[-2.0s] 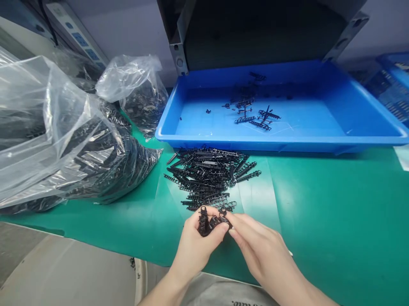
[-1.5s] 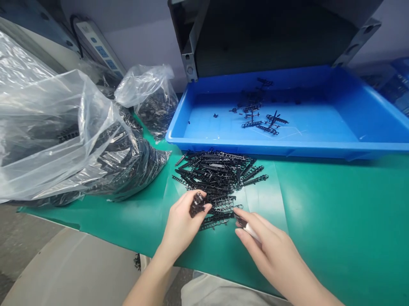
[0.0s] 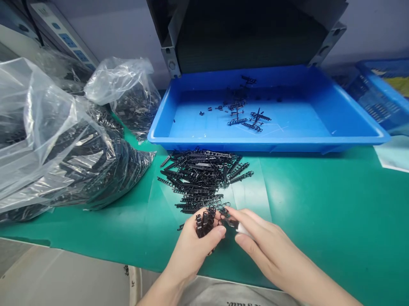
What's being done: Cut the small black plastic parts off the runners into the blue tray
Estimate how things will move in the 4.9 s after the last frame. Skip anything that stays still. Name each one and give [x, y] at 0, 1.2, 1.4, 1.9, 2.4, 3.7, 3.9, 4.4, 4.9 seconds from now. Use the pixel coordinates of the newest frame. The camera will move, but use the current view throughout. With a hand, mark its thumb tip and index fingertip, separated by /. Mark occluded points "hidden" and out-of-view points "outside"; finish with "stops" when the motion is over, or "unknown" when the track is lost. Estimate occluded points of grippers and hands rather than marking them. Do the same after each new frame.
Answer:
white-handled trimming knife: [242, 228] [236, 232] [236, 233] [235, 227] [241, 216] [233, 229] [234, 229] [231, 218] [222, 201]
bunch of black plastic strips: [206, 222] [208, 226] [208, 227] [203, 228] [194, 200] [203, 222] [203, 222] [193, 228] [163, 222]
left hand: [224, 224]/[220, 219] [226, 229]/[224, 222] [225, 229]/[224, 224] [216, 222]/[214, 225] [184, 198]/[196, 192] [223, 221]/[218, 219] [224, 222]/[219, 220] [210, 218]/[206, 224] [181, 213]/[181, 222]
right hand: [236, 231]/[222, 212] [236, 236]/[220, 221] [236, 235]/[220, 220] [235, 230]/[221, 215] [226, 211]/[221, 207] [233, 231]/[217, 217] [233, 231]/[218, 220] [232, 218]/[220, 204] [213, 202]/[210, 198]

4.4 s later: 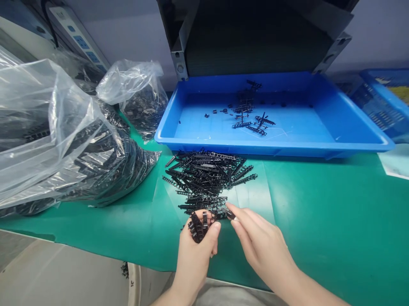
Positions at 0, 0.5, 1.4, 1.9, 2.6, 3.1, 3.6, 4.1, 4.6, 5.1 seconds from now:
white-handled trimming knife: [236, 219] [227, 202] [239, 224] [236, 227] [233, 225] [243, 219] [237, 217] [233, 224] [231, 228] [229, 227]
bunch of black plastic strips: [199, 227] [170, 220] [206, 217] [206, 220] [204, 221] hidden hidden hidden hidden hidden
bunch of black plastic strips: hidden hidden hidden hidden hidden hidden hidden [210, 216] [219, 218] [218, 218]
left hand: [216, 218]/[210, 224] [187, 212]/[186, 221] [223, 215]/[224, 224] [225, 219]/[224, 221] [223, 218]/[221, 230] unknown
right hand: [237, 219]/[225, 205] [217, 202]/[214, 199] [237, 224]/[220, 215] [235, 228]/[220, 219] [235, 227]/[219, 217] [233, 218]/[228, 212] [227, 216]/[223, 212] [233, 225]/[216, 210] [234, 229]/[216, 217] [232, 228]/[217, 215]

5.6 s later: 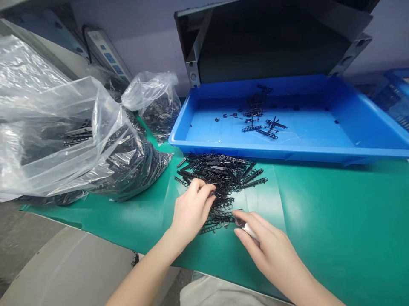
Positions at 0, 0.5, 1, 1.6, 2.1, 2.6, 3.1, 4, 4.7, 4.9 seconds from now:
white-handled trimming knife: [249, 230] [251, 225] [253, 220] [245, 231] [242, 231] [260, 227] [265, 230] [250, 238] [244, 236] [250, 230]
bunch of black plastic strips: [212, 194] [215, 207] [220, 224] [224, 227] [220, 229] [214, 223] [214, 238] [224, 230] [218, 234] [197, 219]
left hand: [208, 194]/[212, 189] [237, 233]/[245, 220] [231, 232]/[231, 223] [234, 228]/[232, 223] [232, 225]/[229, 227] [217, 218]/[216, 218] [230, 240]/[226, 241] [238, 228]/[236, 223] [232, 227]/[231, 231] [207, 213]/[206, 210]

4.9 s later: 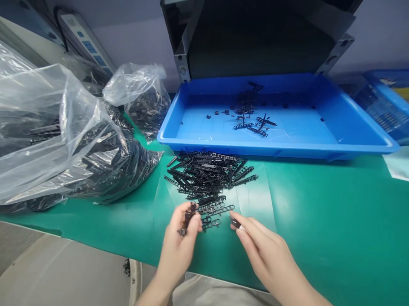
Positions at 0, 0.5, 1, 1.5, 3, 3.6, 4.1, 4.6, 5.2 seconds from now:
white-handled trimming knife: [241, 227] [250, 231] [245, 225] [237, 230] [251, 215] [239, 225] [236, 227] [234, 228] [239, 218]
bunch of black plastic strips: [188, 218] [203, 225] [209, 224] [211, 224] [207, 228] [206, 222] [206, 223] [208, 224] [170, 219]
left hand: [198, 212]/[198, 209] [214, 221]/[214, 220] [227, 226]/[225, 223] [226, 225]/[224, 224] [217, 223]/[220, 220] [221, 220]/[222, 215] [223, 223]/[223, 217] [223, 224]/[223, 220] [188, 207]/[182, 208]
right hand: [241, 229]/[227, 215] [236, 228]/[227, 213] [235, 222]/[225, 216] [236, 231]/[220, 216] [236, 215]/[234, 217] [239, 225]/[222, 214] [235, 229]/[219, 216] [235, 230]/[220, 217] [229, 219]/[226, 205]

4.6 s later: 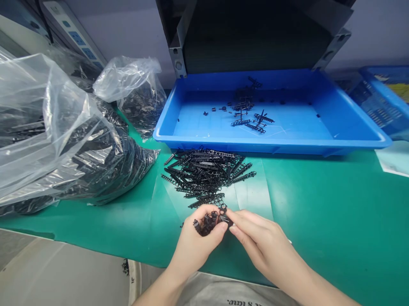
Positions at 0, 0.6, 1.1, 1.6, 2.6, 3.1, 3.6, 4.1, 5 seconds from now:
white-handled trimming knife: [234, 226] [238, 215] [236, 225] [236, 226] [233, 233] [231, 232] [231, 223] [240, 227] [229, 233]
bunch of black plastic strips: [207, 223] [168, 218] [191, 237] [176, 224] [201, 230] [203, 231] [185, 228] [208, 236] [205, 228]
left hand: [223, 222]/[222, 218] [186, 206]/[181, 207] [210, 235]/[203, 232] [190, 214]/[190, 217] [220, 230]/[215, 221] [221, 228]/[218, 223] [192, 224]/[192, 219] [225, 244]/[218, 246] [220, 228]/[219, 222]
right hand: [235, 228]/[219, 215] [229, 217]/[225, 203] [224, 224]/[225, 231] [233, 230]/[229, 226] [232, 237]/[216, 223] [231, 235]/[215, 223] [225, 223]/[218, 207] [223, 224]/[224, 236] [228, 236]/[215, 219]

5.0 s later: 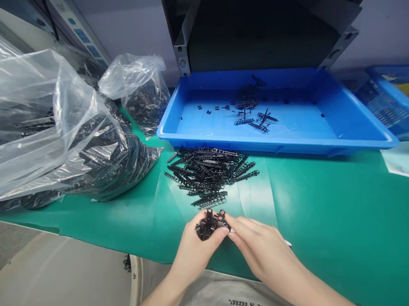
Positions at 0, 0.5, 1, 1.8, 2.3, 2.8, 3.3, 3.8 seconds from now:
white-handled trimming knife: [233, 230] [230, 223] [237, 198] [234, 220] stops
bunch of black plastic strips: [208, 225] [195, 222] [180, 209] [209, 217] [208, 218] [209, 218] stops
left hand: [223, 225]/[223, 220] [211, 217]/[207, 217] [197, 207]/[193, 205] [224, 217]/[218, 214] [221, 216]/[221, 213] [224, 217]/[224, 212] [224, 218]/[224, 214] [224, 217]/[223, 215]
right hand: [232, 233]/[218, 216] [228, 224]/[219, 209] [231, 199]/[225, 197] [235, 222]/[221, 208] [237, 220]/[224, 209] stops

